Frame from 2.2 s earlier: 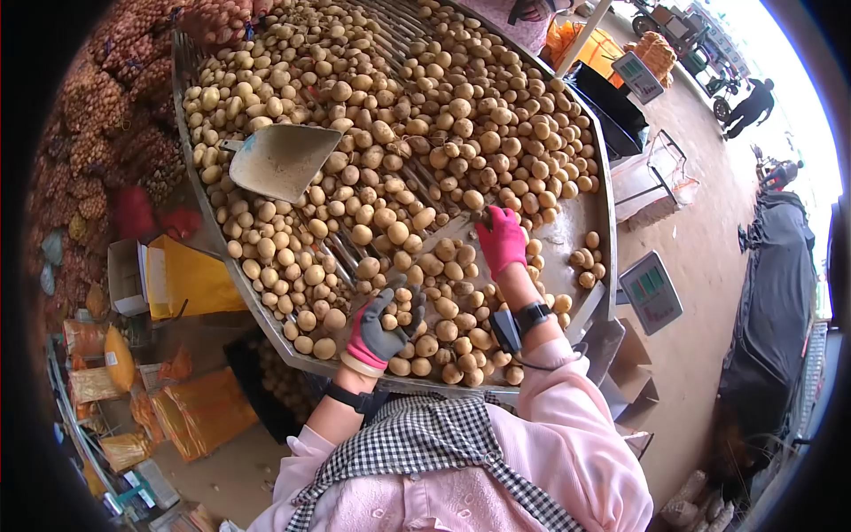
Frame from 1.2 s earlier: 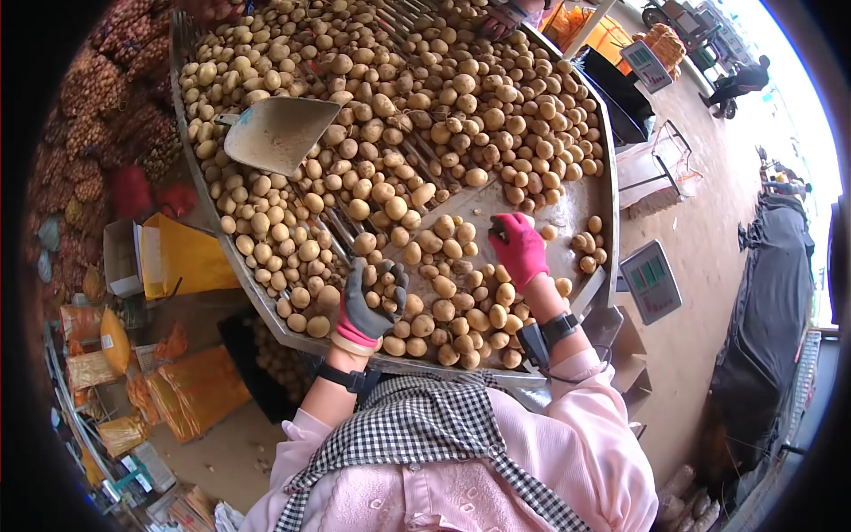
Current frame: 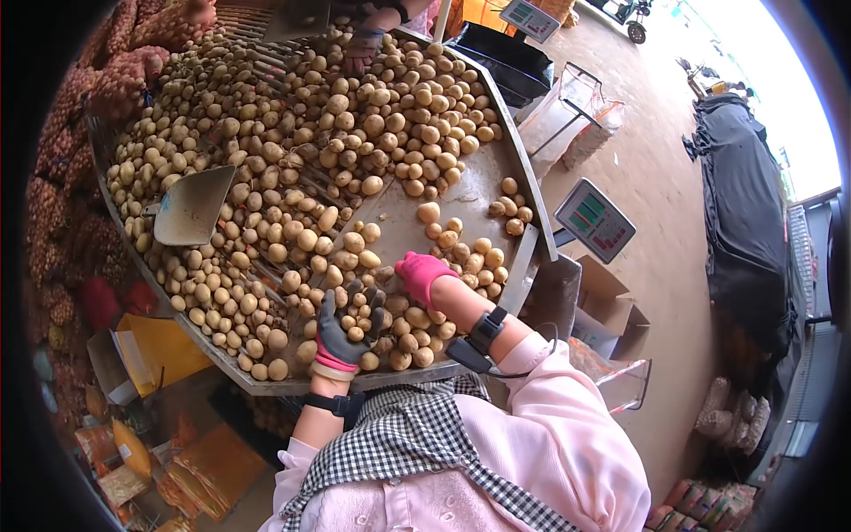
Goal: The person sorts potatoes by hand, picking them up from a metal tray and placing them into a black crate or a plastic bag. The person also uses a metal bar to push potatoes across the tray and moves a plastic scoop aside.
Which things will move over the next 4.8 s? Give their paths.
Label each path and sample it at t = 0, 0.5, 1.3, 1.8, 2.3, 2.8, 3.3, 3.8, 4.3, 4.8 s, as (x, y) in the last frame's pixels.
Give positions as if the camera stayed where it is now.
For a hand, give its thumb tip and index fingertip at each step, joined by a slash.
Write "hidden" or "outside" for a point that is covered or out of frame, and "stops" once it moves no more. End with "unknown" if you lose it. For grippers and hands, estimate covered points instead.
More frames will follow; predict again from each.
handful of small potatoes: (354, 315) (353, 309) (334, 309) (311, 326) (311, 335) (318, 334) (326, 330) (456, 334) (615, 396) (625, 393)
left hand: (330, 294)/(357, 281) (326, 289)/(352, 276) (301, 292)/(326, 276) (277, 316)/(297, 296) (275, 327)/(296, 308) (285, 324)/(303, 306) (321, 324)/(323, 298) (452, 334)/(452, 316) (624, 388)/(624, 376) (636, 372)/(639, 375)
right hand: (416, 289)/(404, 275) (452, 225)/(462, 206) (453, 268)/(453, 249) (391, 236)/(388, 217) (377, 250)/(377, 248) (381, 287)/(360, 274) (369, 273)/(359, 259) (468, 334)/(467, 315) (628, 403)/(628, 390) (626, 410)/(627, 405)

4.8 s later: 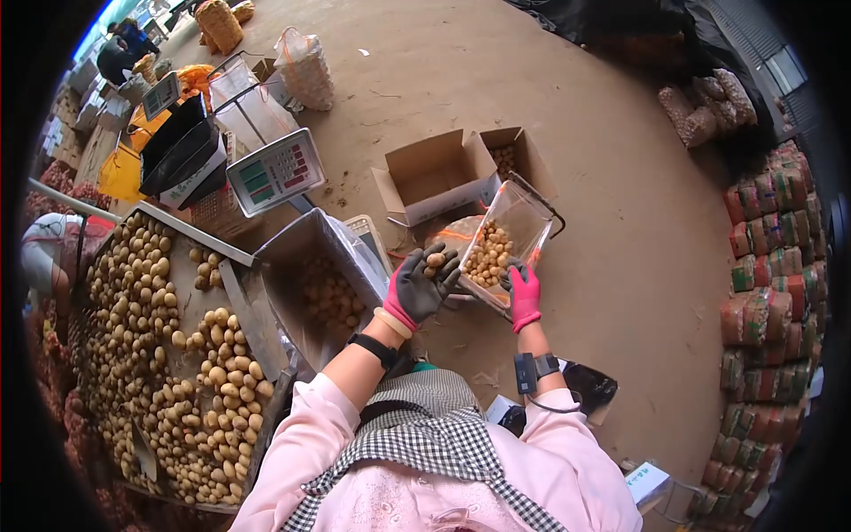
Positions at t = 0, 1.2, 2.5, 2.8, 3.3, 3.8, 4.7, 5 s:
left hand: (421, 251)/(442, 243) (214, 452)/(207, 439) (202, 455)/(183, 446) (195, 445)/(179, 437) (221, 459)/(209, 452) (206, 449)/(205, 440) stops
right hand: (510, 268)/(510, 259) (227, 447)/(209, 441) (194, 382)/(179, 371) (220, 434)/(206, 432) (203, 440)/(194, 442) (210, 417)/(200, 409) (194, 338)/(184, 328) (185, 355)/(179, 347)

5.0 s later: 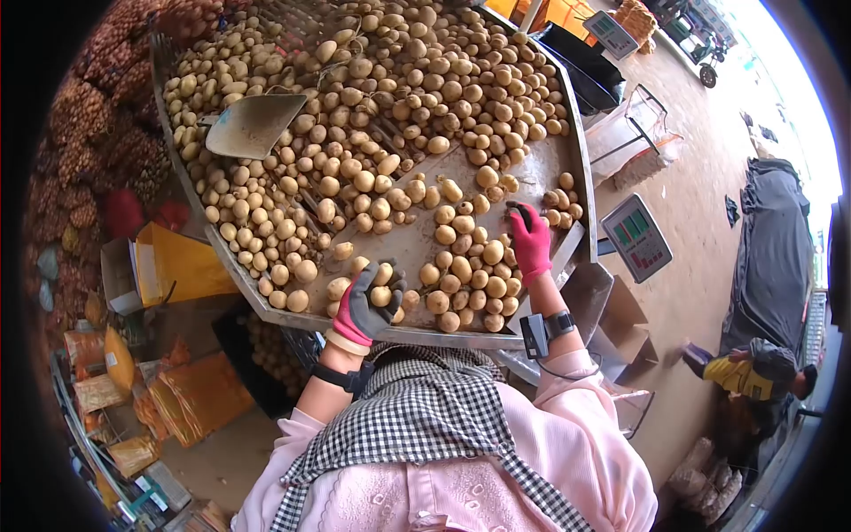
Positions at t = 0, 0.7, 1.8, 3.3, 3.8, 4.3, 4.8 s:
handful of yellow potatoes: (380, 285) (408, 266) hidden hidden hidden hidden hidden
handful of small potatoes: hidden hidden hidden hidden hidden (373, 218) (335, 220)
left hand: (369, 266)/(390, 264) (399, 259)/(395, 245) (426, 266)/(431, 261) (407, 235)/(412, 216) (394, 230)/(397, 213) (354, 203)/(370, 190) (311, 212)/(324, 198)
right hand: (506, 220)/(507, 206) (414, 261)/(408, 243) (624, 385)/(628, 380) (431, 171)/(423, 160) (435, 153)/(433, 143) (395, 159)/(406, 154) (360, 169)/(358, 156)

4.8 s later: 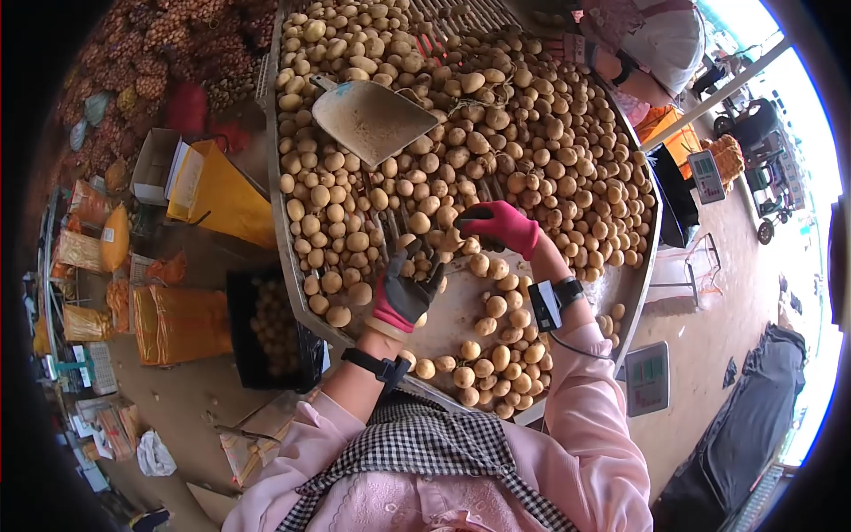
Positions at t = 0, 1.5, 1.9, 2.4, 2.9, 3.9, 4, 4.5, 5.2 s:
handful of small potatoes: (420, 269) (393, 303) (402, 312) (401, 311) (382, 302) (331, 324) (315, 325) (302, 326) (358, 328)
left hand: (401, 250)/(418, 241) (375, 283)/(403, 273) (388, 287)/(412, 280) (390, 285)/(413, 278) (361, 276)/(388, 266) (312, 308)/(329, 289) (294, 312)/(307, 293) (282, 303)/(296, 299) (343, 299)/(372, 295)
right hand: (465, 230)/(464, 213) (490, 263)/(481, 237) (468, 253)/(470, 238) (443, 247)/(446, 243) (445, 249)/(443, 222) (262, 302)/(247, 241) (140, 257)/(123, 197) (328, 285)/(321, 256) (435, 360)/(440, 339)

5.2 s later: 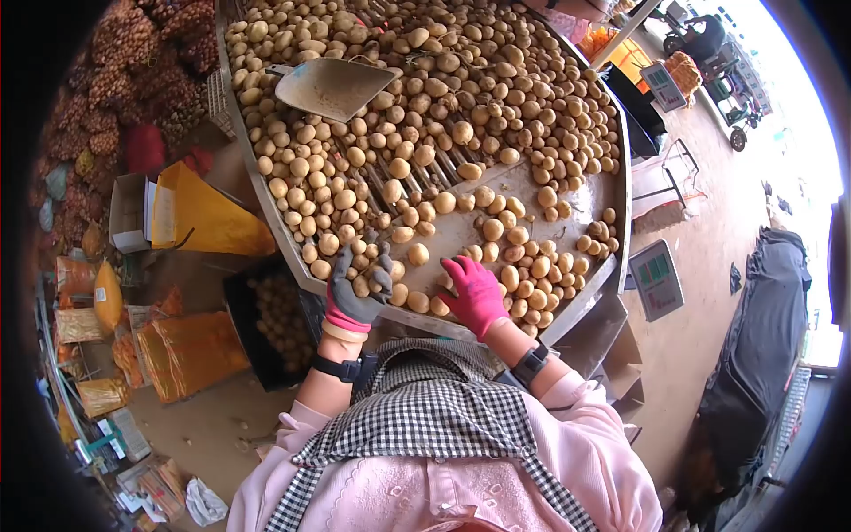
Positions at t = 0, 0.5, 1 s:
handful of small potatoes: (364, 271) (362, 278) (336, 288)
left hand: (344, 245)/(371, 235) (339, 257)/(367, 247) (312, 272)/(340, 255)
right hand: (447, 290)/(446, 267) (433, 200)/(433, 193) (403, 207)/(409, 193)

